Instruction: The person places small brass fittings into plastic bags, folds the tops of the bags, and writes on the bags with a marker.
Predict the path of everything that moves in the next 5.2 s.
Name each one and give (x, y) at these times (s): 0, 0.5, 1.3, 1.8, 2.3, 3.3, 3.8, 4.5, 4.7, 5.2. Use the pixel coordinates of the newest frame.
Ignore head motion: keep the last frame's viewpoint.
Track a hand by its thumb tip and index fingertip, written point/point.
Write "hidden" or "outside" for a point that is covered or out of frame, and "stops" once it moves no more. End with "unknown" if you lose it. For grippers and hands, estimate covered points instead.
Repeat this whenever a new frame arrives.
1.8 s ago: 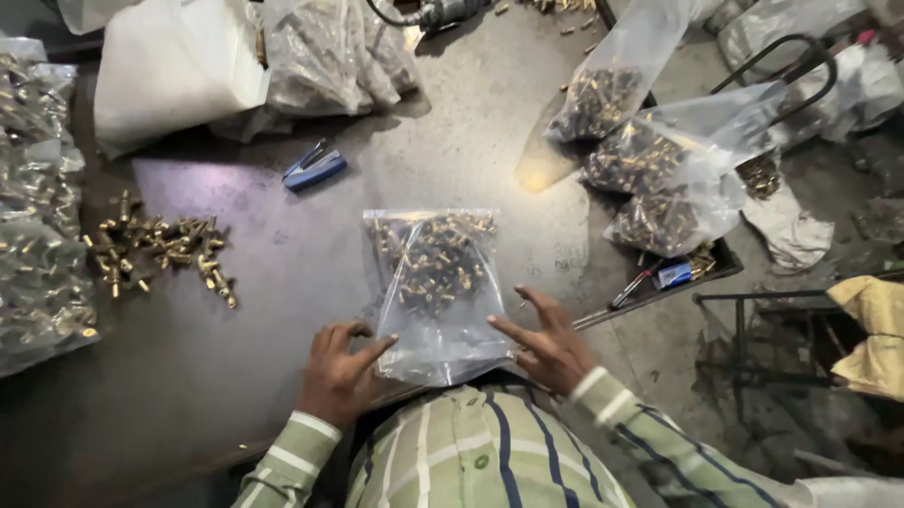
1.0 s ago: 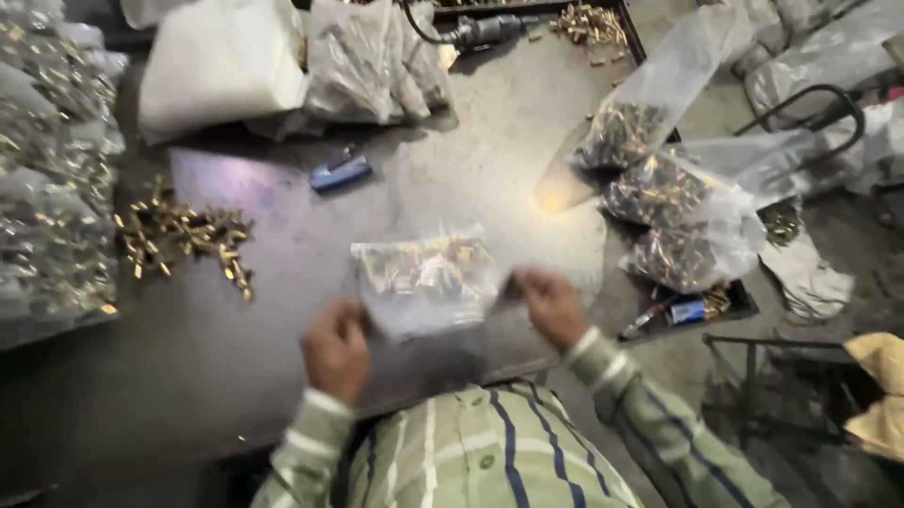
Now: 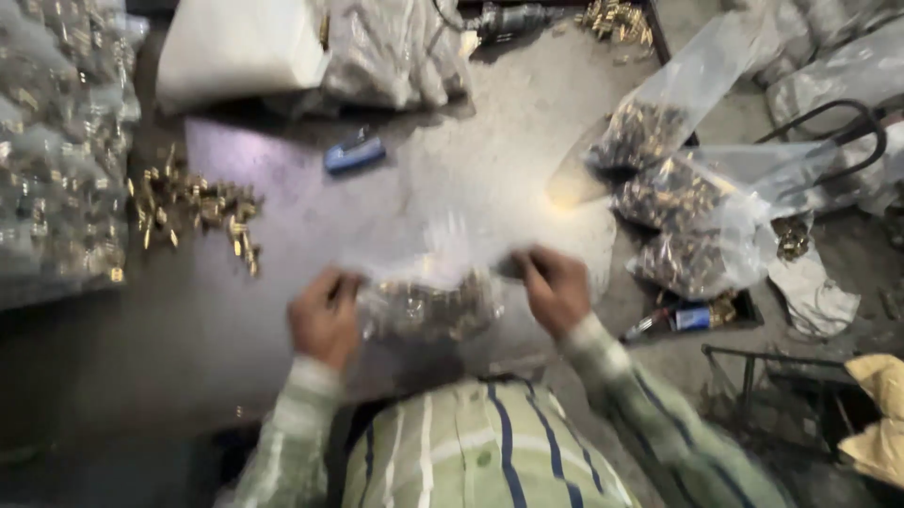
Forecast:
clear plastic bag of brass fittings: (428, 296) (432, 292) (442, 340) (436, 349) (445, 347) (459, 364) (455, 366) (458, 361) (455, 352) (455, 359)
left hand: (352, 276)/(357, 278) (342, 306)/(350, 319) (357, 342)/(354, 344) (356, 385)/(360, 374) (369, 346)/(368, 350) (407, 430)/(395, 382) (390, 419)/(391, 405) (388, 380)/(380, 390) (381, 363)/(379, 362) (383, 366)/(386, 355)
right hand: (521, 259)/(516, 258) (541, 281)/(530, 283) (526, 310)/(524, 312) (526, 358)/(516, 357) (525, 328)/(531, 340) (539, 377)/(528, 352) (545, 383)/(538, 383) (543, 345)/(534, 335) (552, 332)/(545, 334) (526, 344)/(521, 338)

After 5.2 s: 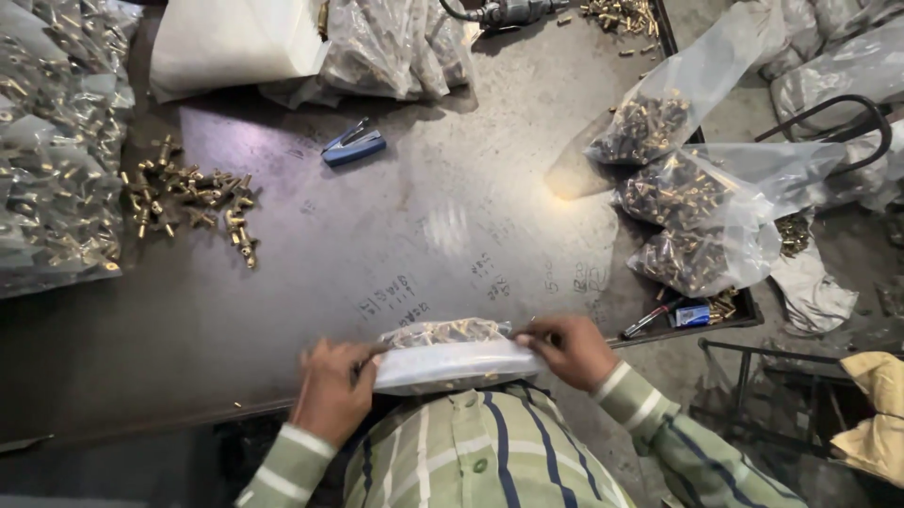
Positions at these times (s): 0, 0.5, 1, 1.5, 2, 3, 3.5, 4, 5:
clear plastic bag of brass fittings: (451, 356) (442, 357) (460, 349) (425, 346) (420, 352) (420, 357) (420, 349) (426, 346) (448, 345)
blue stapler: (353, 147) (353, 147) (353, 147) (353, 147) (353, 147) (334, 298) (373, 360) (380, 348) (434, 324)
left hand: (377, 362)/(381, 350) (367, 375)/(365, 373) (440, 380)/(429, 351) (376, 364)/(373, 363) (370, 350)/(361, 345) (324, 305)/(331, 286) (380, 364)/(366, 320) (389, 344)/(364, 333) (446, 322)/(421, 301)
right hand: (522, 341)/(518, 335) (529, 361)/(528, 361) (525, 342)/(525, 341) (468, 354)/(474, 346) (435, 365)/(436, 356) (430, 375)/(433, 360) (433, 372)/(436, 357) (470, 366)/(468, 344) (557, 352)/(544, 337)

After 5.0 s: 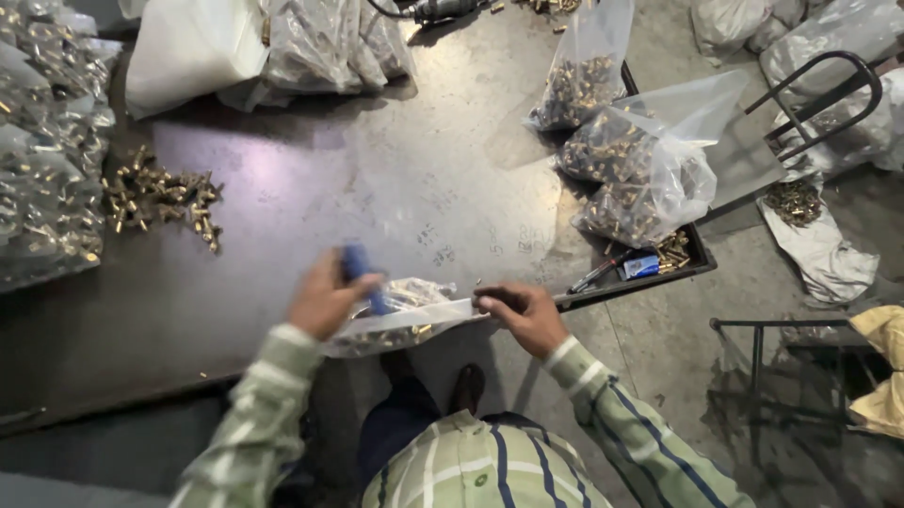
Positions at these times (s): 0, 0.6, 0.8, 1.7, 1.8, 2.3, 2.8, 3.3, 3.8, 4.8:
clear plastic bag of brass fittings: (403, 315) (390, 306) (391, 267) (385, 247) (365, 206) (279, 137) stops
clear plastic bag of brass fittings: (614, 147) (614, 147) (614, 147) (614, 147) (614, 147) (638, 169) (623, 123) (449, 173) (426, 219) (418, 246)
blue stapler: (360, 277) (197, 336) stops
left hand: (376, 277)/(358, 262) (342, 326)/(331, 299) (342, 282)/(329, 294) (368, 289)/(384, 244) (337, 233)/(349, 192) (618, 160)/(573, 193) (568, 121)/(545, 150) (404, 211)/(394, 231) (375, 288)/(366, 289) (343, 310)/(336, 299)
right hand: (487, 303)/(478, 292) (434, 305)/(437, 291) (423, 279)/(449, 271) (417, 265)/(430, 248) (433, 240)/(437, 231) (750, 144)/(787, 127) (689, 56)/(698, 94) (525, 175)/(542, 193) (504, 239)/(521, 249) (502, 306)/(494, 287)

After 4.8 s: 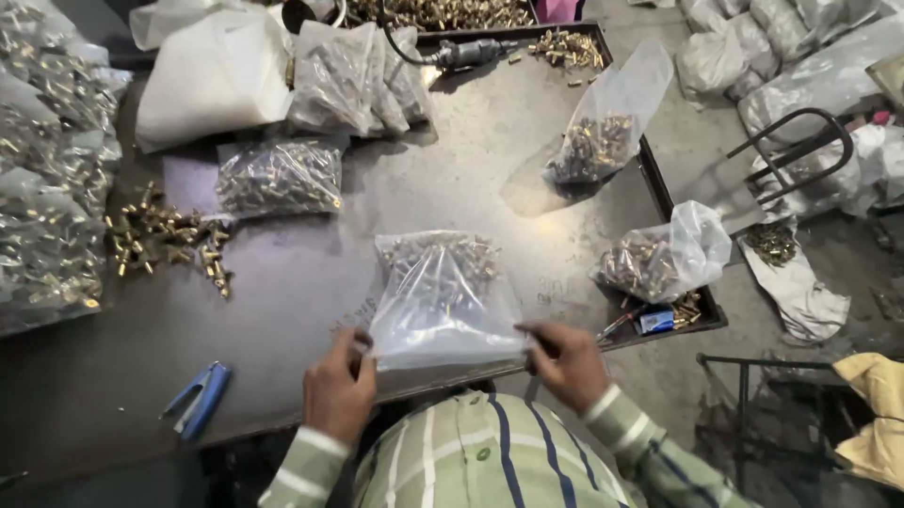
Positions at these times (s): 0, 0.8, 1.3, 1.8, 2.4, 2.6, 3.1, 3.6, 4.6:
clear plastic bag of brass fittings: (442, 289) (444, 287) (445, 322) (456, 297) (440, 330) (446, 350) (439, 291) (440, 339) (434, 372)
left hand: (371, 360)/(362, 348) (382, 300)/(365, 302) (398, 408)/(395, 377) (360, 327)/(368, 315) (379, 376)/(381, 377) (380, 421)/(389, 399) (351, 270)/(353, 278) (348, 299)/(352, 303) (353, 392)/(345, 381)
right hand: (533, 349)/(522, 329) (515, 259)/(510, 269) (514, 335)/(518, 343) (527, 302)/(517, 301) (510, 337)/(504, 342) (516, 380)/(512, 370) (525, 258)/(521, 261) (529, 299)/(525, 295) (521, 356)/(524, 341)

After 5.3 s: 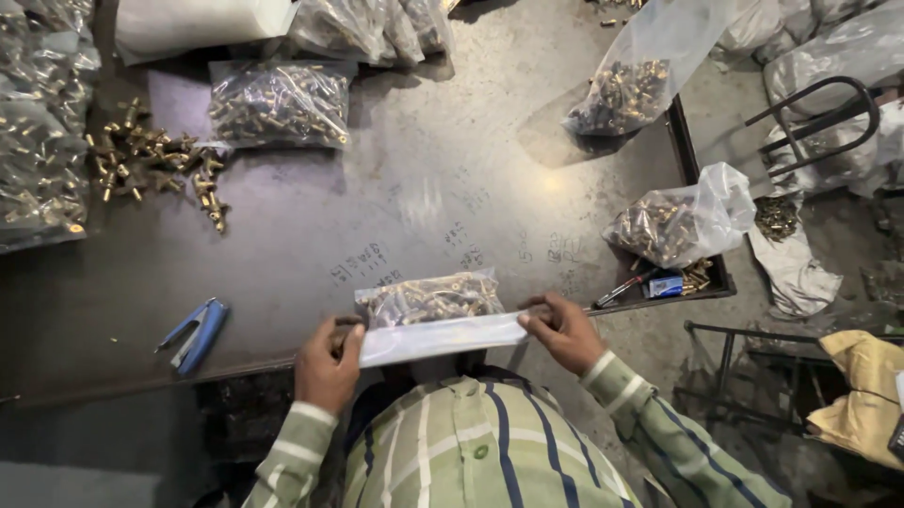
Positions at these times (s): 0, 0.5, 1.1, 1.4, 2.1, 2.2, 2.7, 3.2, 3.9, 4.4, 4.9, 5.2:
clear plastic bag of brass fittings: (432, 315) (434, 317) (441, 311) (437, 314) (410, 317) (406, 314) (403, 315) (426, 313) (412, 312) (419, 313) (419, 283) (422, 283)
blue stapler: (198, 336) (198, 336) (198, 336) (198, 336) (198, 336) (198, 336) (288, 259) (360, 264) (484, 250) (228, 286) (162, 341) (162, 341)
left hand: (357, 328)/(357, 330) (387, 377)/(385, 348) (346, 293)/(342, 297) (371, 284)/(364, 279) (342, 296)/(338, 295) (314, 292)/(304, 289) (308, 265)/(296, 248) (372, 267)/(351, 253) (500, 260)/(472, 245) (272, 297)/(222, 282) (368, 281)/(359, 304) (400, 287)/(370, 274)
right hand: (524, 315)/(525, 315) (520, 344)/(514, 323) (525, 278)/(522, 276) (511, 262)/(520, 273) (450, 278)/(448, 266) (414, 291)/(415, 277) (413, 289)/(418, 280) (484, 280)/(486, 271) (509, 270)/(506, 270) (486, 335)/(491, 285) (471, 285)/(489, 299) (467, 286)/(475, 273)

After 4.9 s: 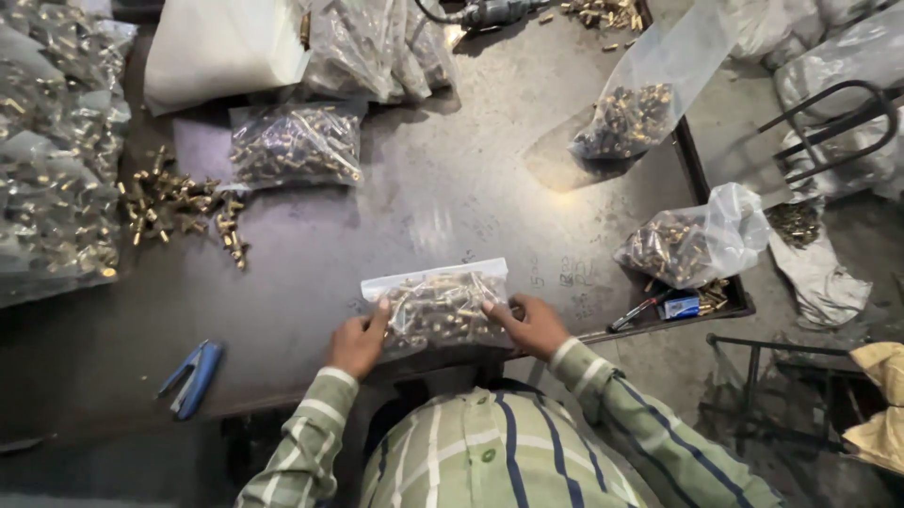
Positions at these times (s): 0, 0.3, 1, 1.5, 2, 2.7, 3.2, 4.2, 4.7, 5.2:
clear plastic bag of brass fittings: (436, 306) (439, 307) (444, 334) (431, 310) (326, 158) (295, 123) stops
clear plastic bag of brass fittings: (627, 116) (627, 116) (627, 116) (627, 116) (627, 116) (627, 116) (637, 121) (483, 208) (460, 217) (442, 267)
left hand: (387, 306)/(379, 328) (418, 312)/(389, 300) (433, 345)/(427, 296) (417, 316)/(386, 316) (280, 156)/(269, 152) (492, 153)/(486, 162) (647, 57)/(610, 71) (431, 268)/(415, 255) (390, 228)/(395, 216) (375, 333)/(376, 317)
right hand: (487, 308)/(505, 321) (483, 310)/(491, 295) (463, 349)/(455, 293) (468, 310)/(483, 315) (379, 181)/(401, 196) (597, 208)/(593, 226) (692, 62)/(727, 37) (543, 236)/(559, 244) (551, 236)/(545, 225) (521, 329)/(508, 323)

